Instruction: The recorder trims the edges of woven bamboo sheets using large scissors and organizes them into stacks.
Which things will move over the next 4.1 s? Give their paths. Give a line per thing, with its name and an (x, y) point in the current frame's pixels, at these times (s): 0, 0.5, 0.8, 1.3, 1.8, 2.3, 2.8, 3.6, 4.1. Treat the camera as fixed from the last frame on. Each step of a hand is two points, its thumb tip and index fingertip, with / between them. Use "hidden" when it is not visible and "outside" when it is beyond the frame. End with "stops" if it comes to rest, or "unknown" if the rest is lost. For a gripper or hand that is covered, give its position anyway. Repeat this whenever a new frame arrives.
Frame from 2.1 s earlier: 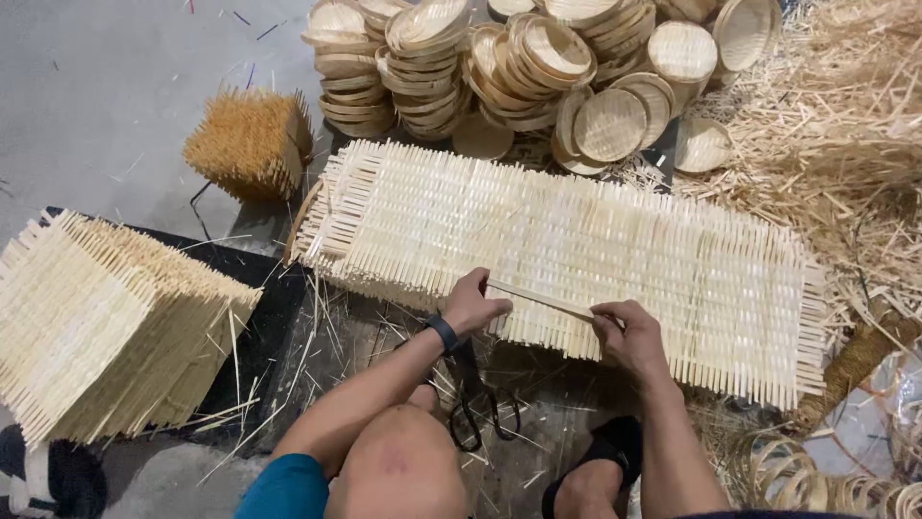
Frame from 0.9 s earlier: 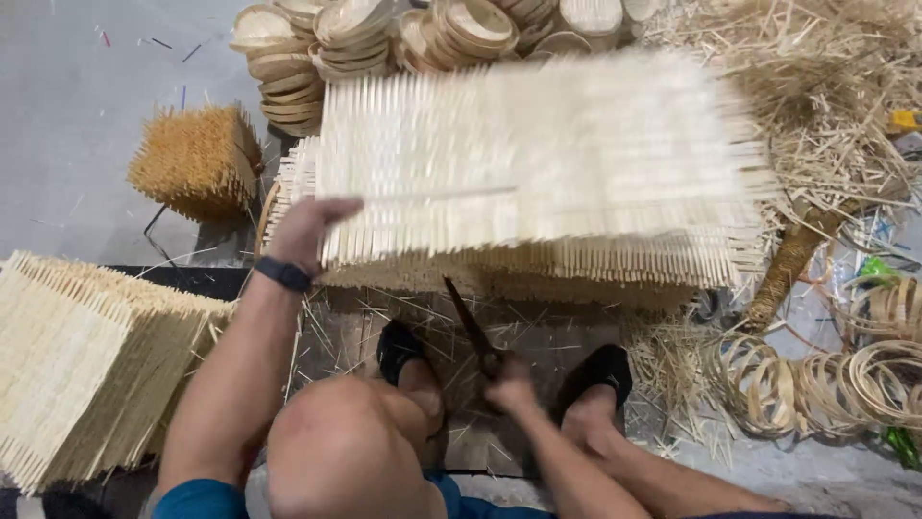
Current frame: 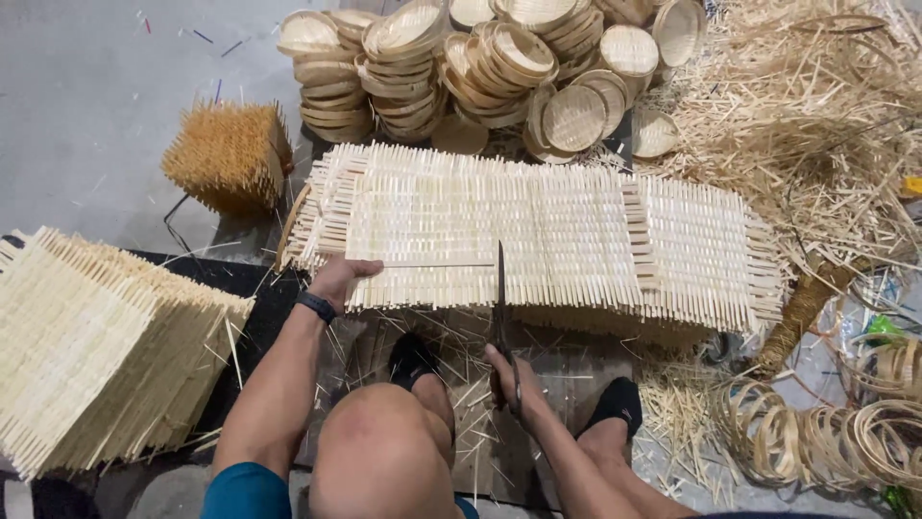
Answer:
large black scissors: (501, 332) (494, 324) (492, 321) (490, 310) (490, 306) (494, 283) (495, 267) (507, 236) (502, 272)
rectangular woven bamboo sheet: (497, 235) (493, 229) (484, 230) (485, 229) (492, 231) (491, 230) (494, 247) (505, 231) (573, 230)
left hand: (380, 264)/(381, 258) (377, 285)/(345, 289) (451, 295)/(454, 298) (450, 284)/(455, 284) (450, 286)/(455, 284) (452, 288)/(459, 285) (454, 295)/(459, 291) (460, 284)/(466, 278) (450, 280)/(460, 276)
right hand: (489, 348)/(483, 368) (482, 356)/(490, 368) (478, 356)/(481, 373) (479, 335)/(482, 355) (479, 330)/(481, 340) (482, 323)/(482, 322) (492, 306)/(493, 314) (493, 263)/(503, 279) (502, 296)/(501, 306)

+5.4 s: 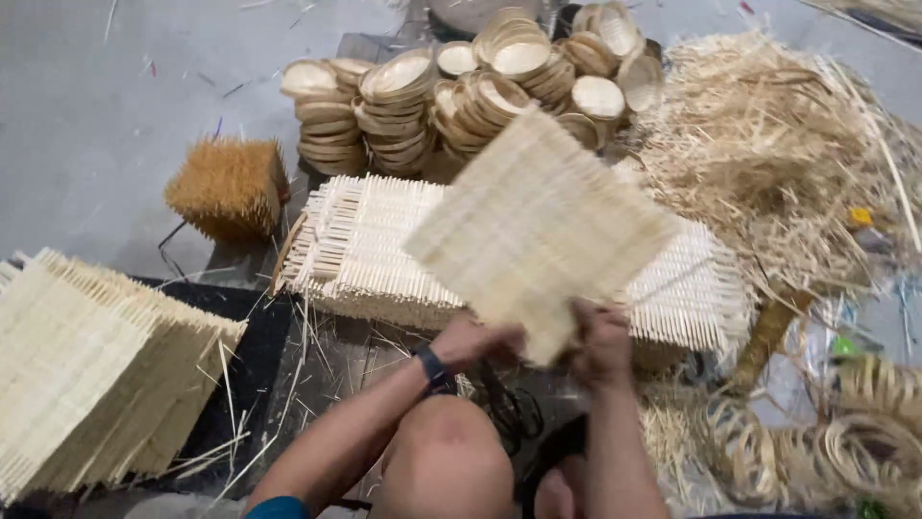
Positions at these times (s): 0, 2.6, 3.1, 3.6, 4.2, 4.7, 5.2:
thin bamboo measuring stick: (660, 285) hidden hidden (641, 316) (647, 334) (641, 321) (635, 306)
square woven bamboo piece: (540, 234) (2, 356) (50, 333) (52, 328) (13, 334) stops
long woven bamboo sheet: (533, 262) (533, 262) (533, 262) (533, 262) (533, 262) (523, 238) (523, 239)
left hand: (519, 329)/(519, 335) (110, 359)/(125, 360) (109, 322)/(66, 314) (112, 315)/(71, 314) (339, 255)/(332, 271) (325, 240)/(324, 249) (351, 191)/(348, 195)

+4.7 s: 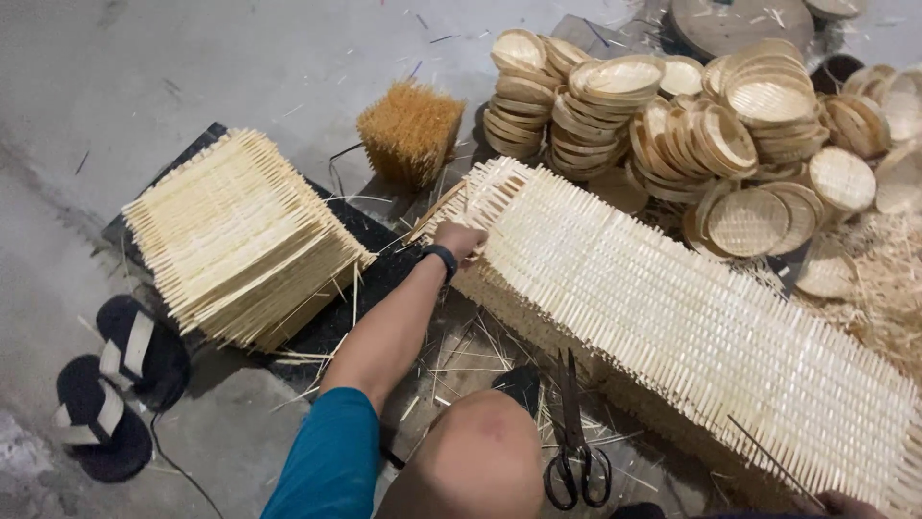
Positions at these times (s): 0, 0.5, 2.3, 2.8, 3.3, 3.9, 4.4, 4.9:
thin bamboo measuring stick: (791, 469) (803, 456) hidden hidden (688, 447) (673, 444) (656, 425) (551, 295)
long woven bamboo sheet: (699, 324) (699, 327) (643, 305) (643, 305) (643, 305) (643, 305) (645, 307) (652, 305)
left hand: (485, 237)/(481, 244) (541, 205)/(535, 207) (497, 278)/(478, 265) (501, 280)/(469, 253) (494, 288)/(473, 257) (496, 288)/(458, 251) (508, 282)/(502, 276) (512, 316)/(525, 280)

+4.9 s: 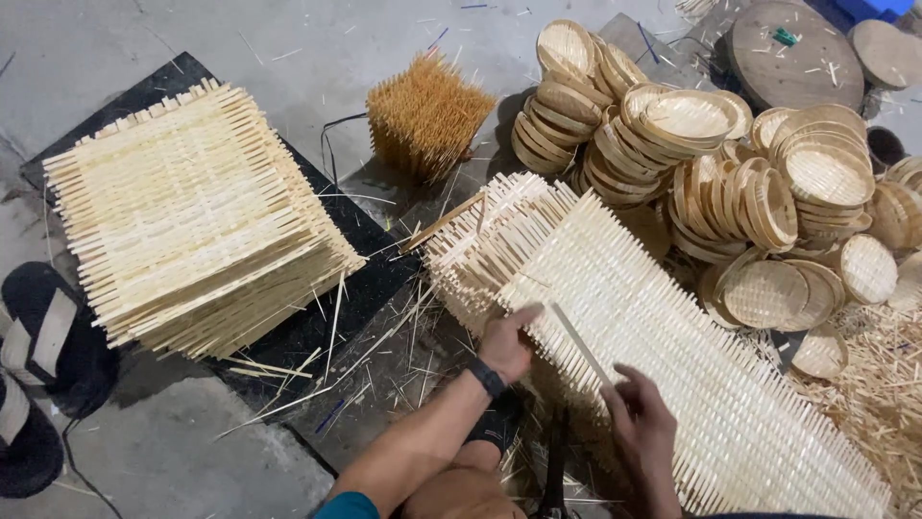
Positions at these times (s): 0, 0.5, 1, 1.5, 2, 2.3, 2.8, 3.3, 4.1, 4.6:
large black scissors: (555, 473) (555, 473) (554, 486) (537, 511) (593, 468) (588, 447) (576, 431) (585, 421) (596, 404) (612, 374)
thin bamboo measuring stick: (585, 350) (543, 311) (563, 335) (583, 343) (599, 359) (586, 366) (575, 366) (575, 366) (573, 378) (588, 390)
long woven bamboo sheet: (680, 368) (669, 368) (695, 394) (711, 411) (735, 441) (731, 450) (710, 432) (708, 439) (732, 464) (747, 471)
left hand: (520, 348)/(540, 308) (552, 318)/(538, 322) (545, 313)/(535, 320) (548, 306)/(545, 298) (544, 317)/(547, 309) (539, 323)/(541, 314) (571, 350)/(562, 342) (572, 360)/(563, 356) (568, 367)/(562, 361) (577, 380)/(571, 370)
right hand: (605, 390)/(617, 368) (568, 342)/(569, 329) outside outside (574, 484)/(538, 476) (572, 454)/(544, 464) (547, 446)/(539, 458) (563, 423)/(541, 439) (567, 422)/(557, 432) (566, 402)/(565, 414)

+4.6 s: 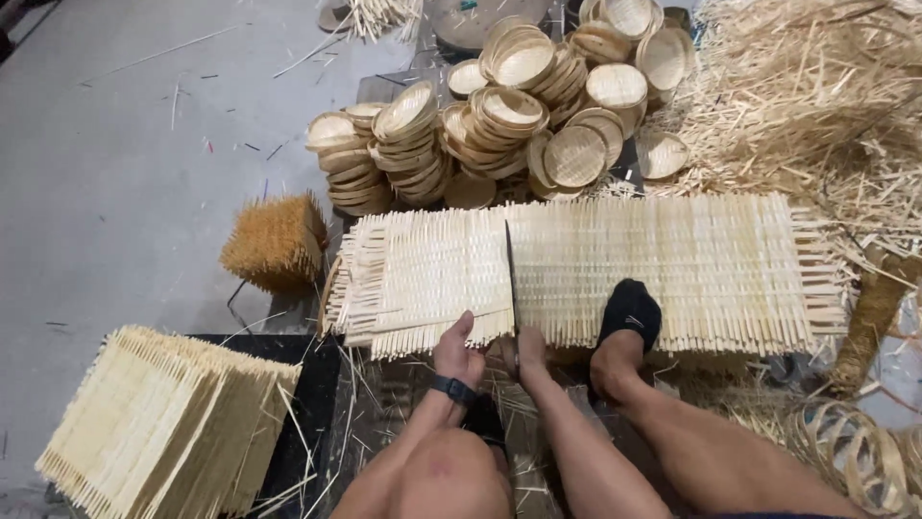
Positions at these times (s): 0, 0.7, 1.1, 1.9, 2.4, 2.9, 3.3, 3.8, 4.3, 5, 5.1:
large black scissors: (513, 296) (519, 285) (527, 265) (461, 287) (570, 268) (648, 266) (816, 279) outside (698, 296) (532, 250) (516, 260)
thin bamboo measuring stick: (439, 320) (445, 326) (447, 320) (471, 270) (487, 237) (568, 199) (765, 189) outside (605, 312) (458, 303) (453, 311)
long woven bamboo sheet: (583, 278) (599, 283) (637, 268) (637, 268) (637, 268) (637, 268) (637, 268) (623, 266) (706, 153) (519, 289) (522, 287)
square woven bamboo piece: hidden hidden (446, 277) (354, 248) (171, 385) (171, 396) (116, 417) stops
left hand: (467, 320)/(467, 318) (471, 317)/(478, 311) (476, 316)/(481, 307) (329, 354)/(318, 344) (121, 453)/(113, 461) (158, 431)/(71, 449) (478, 288)/(458, 271) (525, 288)/(500, 289) (541, 211)/(525, 230) (426, 318)/(421, 313) (432, 326)/(426, 317)
right hand: (501, 343)/(513, 351) (516, 316)/(521, 328) (517, 279)/(513, 306) (449, 326)/(455, 310) (528, 292)/(532, 292) (587, 278)/(600, 270) (727, 257)/(744, 247) outside unknown

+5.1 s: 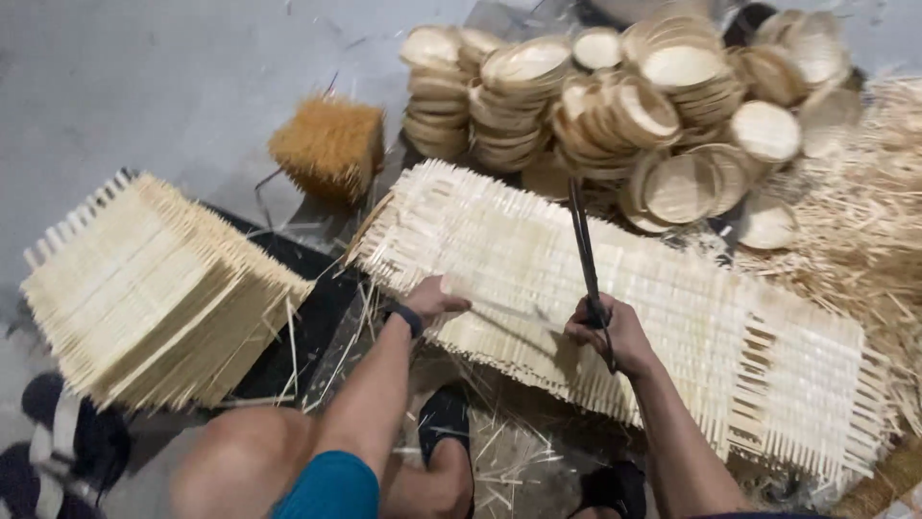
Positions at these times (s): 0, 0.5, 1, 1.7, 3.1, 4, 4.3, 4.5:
large black scissors: (591, 281) (539, 281) (630, 356) (556, 426) (546, 420) (551, 391) (559, 375) (560, 376)
thin bamboo measuring stick: (511, 313) (500, 310) (507, 299) (504, 307) (483, 371) (473, 378) (479, 366) (483, 370)
long woven bamboo sheet: (591, 314) (578, 304) (581, 292) (609, 328) (576, 342) (593, 356) (616, 357) (624, 366)
left hand: (468, 304)/(463, 291) (468, 300)/(465, 283) (468, 283)/(463, 273) (462, 293)/(458, 293) (521, 351)/(521, 355) (515, 365)/(512, 369) (523, 364)/(519, 367) (526, 366)/(521, 370)
right hand: (568, 325)/(580, 316) (553, 318)/(559, 309) (598, 382)/(603, 387) (538, 441)/(528, 452) (525, 445)/(527, 460) (531, 422)/(531, 427) (535, 411)/(534, 412) (531, 415)/(530, 417)

